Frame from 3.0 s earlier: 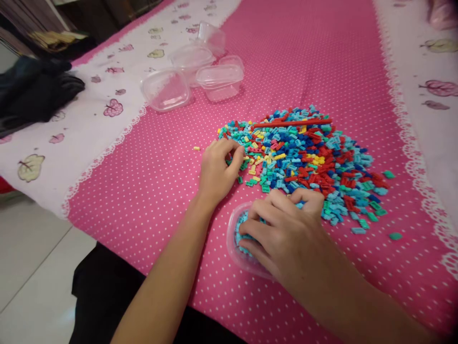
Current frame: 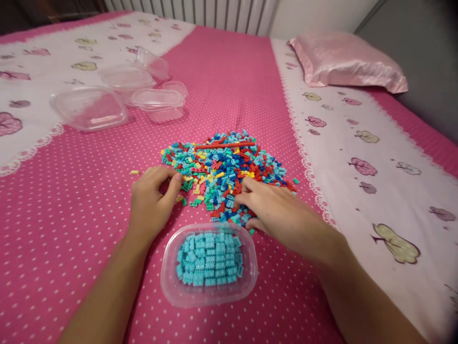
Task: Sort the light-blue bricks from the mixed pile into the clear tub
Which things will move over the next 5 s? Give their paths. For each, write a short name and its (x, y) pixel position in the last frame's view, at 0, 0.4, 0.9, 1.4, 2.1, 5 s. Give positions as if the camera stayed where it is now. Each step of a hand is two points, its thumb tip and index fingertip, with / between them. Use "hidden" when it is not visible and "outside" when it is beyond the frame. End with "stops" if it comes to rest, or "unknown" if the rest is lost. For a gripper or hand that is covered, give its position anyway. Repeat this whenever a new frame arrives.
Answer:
light-blue brick: hidden (244, 205) (228, 217) (228, 204) (228, 222) hidden
left hand: (181, 176)/(181, 185) (181, 177)/(182, 187) (186, 184)/(188, 194) (225, 216)/(226, 223) (214, 222)/(220, 224) (218, 219)/(222, 227)
right hand: (256, 215)/(243, 213) (247, 205)/(244, 211) (233, 217)/(230, 223) (230, 208)/(233, 209) (228, 223)/(229, 221) (265, 203)/(257, 205)

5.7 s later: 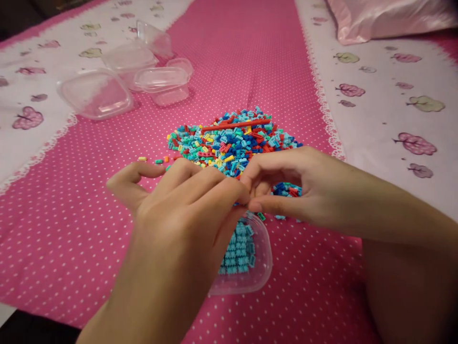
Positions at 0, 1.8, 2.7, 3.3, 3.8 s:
light-blue brick: hidden hidden (251, 199) (245, 203) (244, 211)
right hand: (242, 207)/(244, 206) (247, 186)/(253, 195) (246, 201)/(251, 203) (245, 202)/(247, 199) (247, 211)/(249, 203)

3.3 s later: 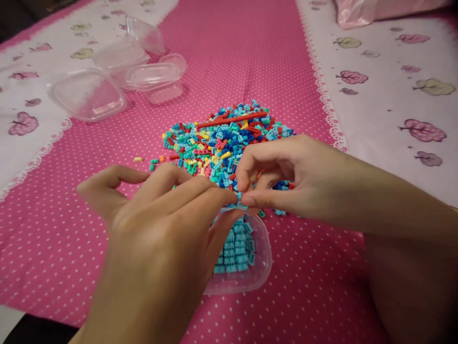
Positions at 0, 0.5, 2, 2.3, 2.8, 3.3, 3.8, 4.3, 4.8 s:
light-blue brick: hidden hidden hidden hidden hidden (247, 180) (229, 203) hidden hidden
left hand: (236, 198)/(229, 208) (227, 198)/(237, 208) (228, 223)/(239, 238) (223, 227)/(239, 241) (203, 203)/(210, 207) (201, 193)/(210, 201) (219, 204)/(227, 208) (207, 238)/(214, 248) (201, 241)/(214, 242)
right hand: (241, 200)/(242, 196) (243, 209)/(244, 201) (262, 192)/(254, 183) (268, 166)/(263, 171) (262, 187)/(263, 188) (253, 184)/(253, 189) (224, 208)/(228, 217) (228, 185)/(236, 191) (227, 182)/(236, 191)

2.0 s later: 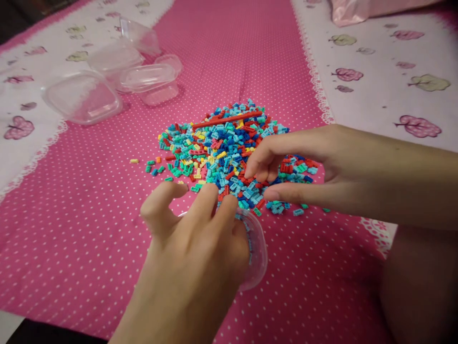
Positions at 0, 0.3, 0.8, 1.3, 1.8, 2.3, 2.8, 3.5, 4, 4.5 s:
light-blue brick: hidden hidden hidden (243, 180) (223, 204) hidden hidden hidden hidden hidden
left hand: (222, 223)/(235, 238) (218, 228)/(235, 241) (197, 204)/(205, 208) (195, 195)/(204, 202) (213, 204)/(221, 208) (203, 239)/(211, 249) (198, 242)/(210, 243) (192, 243)/(205, 250) (198, 242)/(208, 246) (199, 227)/(207, 226)
right hand: (255, 192)/(248, 183) (262, 165)/(257, 170) (258, 187)/(259, 187) (249, 184)/(249, 189) (219, 208)/(223, 217) (222, 185)/(231, 192) (221, 183)/(231, 192) (222, 184)/(230, 192) (232, 178)/(233, 183) (237, 190)/(233, 191)

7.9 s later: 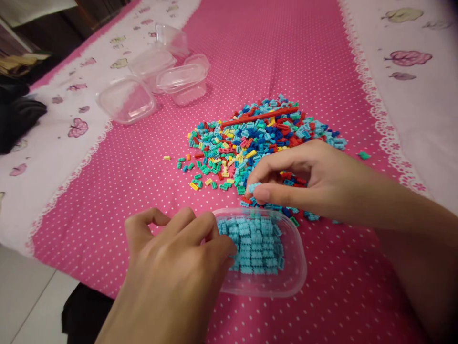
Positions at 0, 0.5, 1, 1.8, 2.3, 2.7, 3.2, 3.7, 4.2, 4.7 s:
light-blue brick: (253, 189) (253, 189) (252, 201) hidden hidden hidden hidden hidden hidden hidden
left hand: (215, 248)/(219, 262) (214, 242)/(221, 261) (222, 229)/(226, 240) (218, 245)/(227, 245) (218, 249)/(228, 245) (212, 242)/(224, 247) (221, 240)/(224, 243) (184, 152)/(185, 157) (222, 143)/(233, 137) (203, 145)/(211, 140)
right hand: (246, 200)/(255, 204) (245, 197)/(254, 204) (246, 210)/(249, 213) (242, 201)/(248, 209) (243, 196)/(249, 207) (243, 196)/(251, 206) (248, 191)/(251, 201) (282, 133)/(268, 131) (296, 148)/(294, 153) (245, 178)/(230, 177)

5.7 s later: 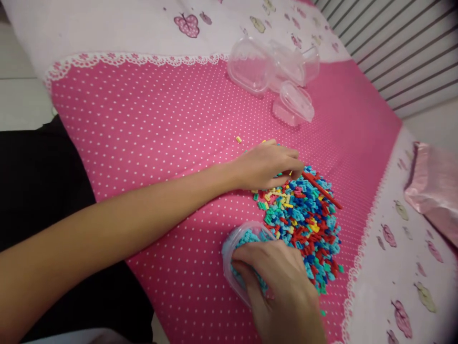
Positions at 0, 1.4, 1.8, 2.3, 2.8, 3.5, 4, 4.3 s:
left hand: (288, 178)/(292, 182) (274, 206)/(269, 199) (281, 212)/(282, 209) (306, 215)/(312, 209) (281, 173)/(299, 157) (274, 163)/(288, 153) (274, 162)/(287, 156) (274, 163)/(284, 157)
right hand: (244, 263)/(232, 264) (297, 221)/(290, 212) (296, 214)/(294, 201) (304, 226)/(316, 220) (248, 257)/(243, 252) (253, 261)/(243, 256) (244, 258)/(241, 256) (244, 264)/(241, 259)

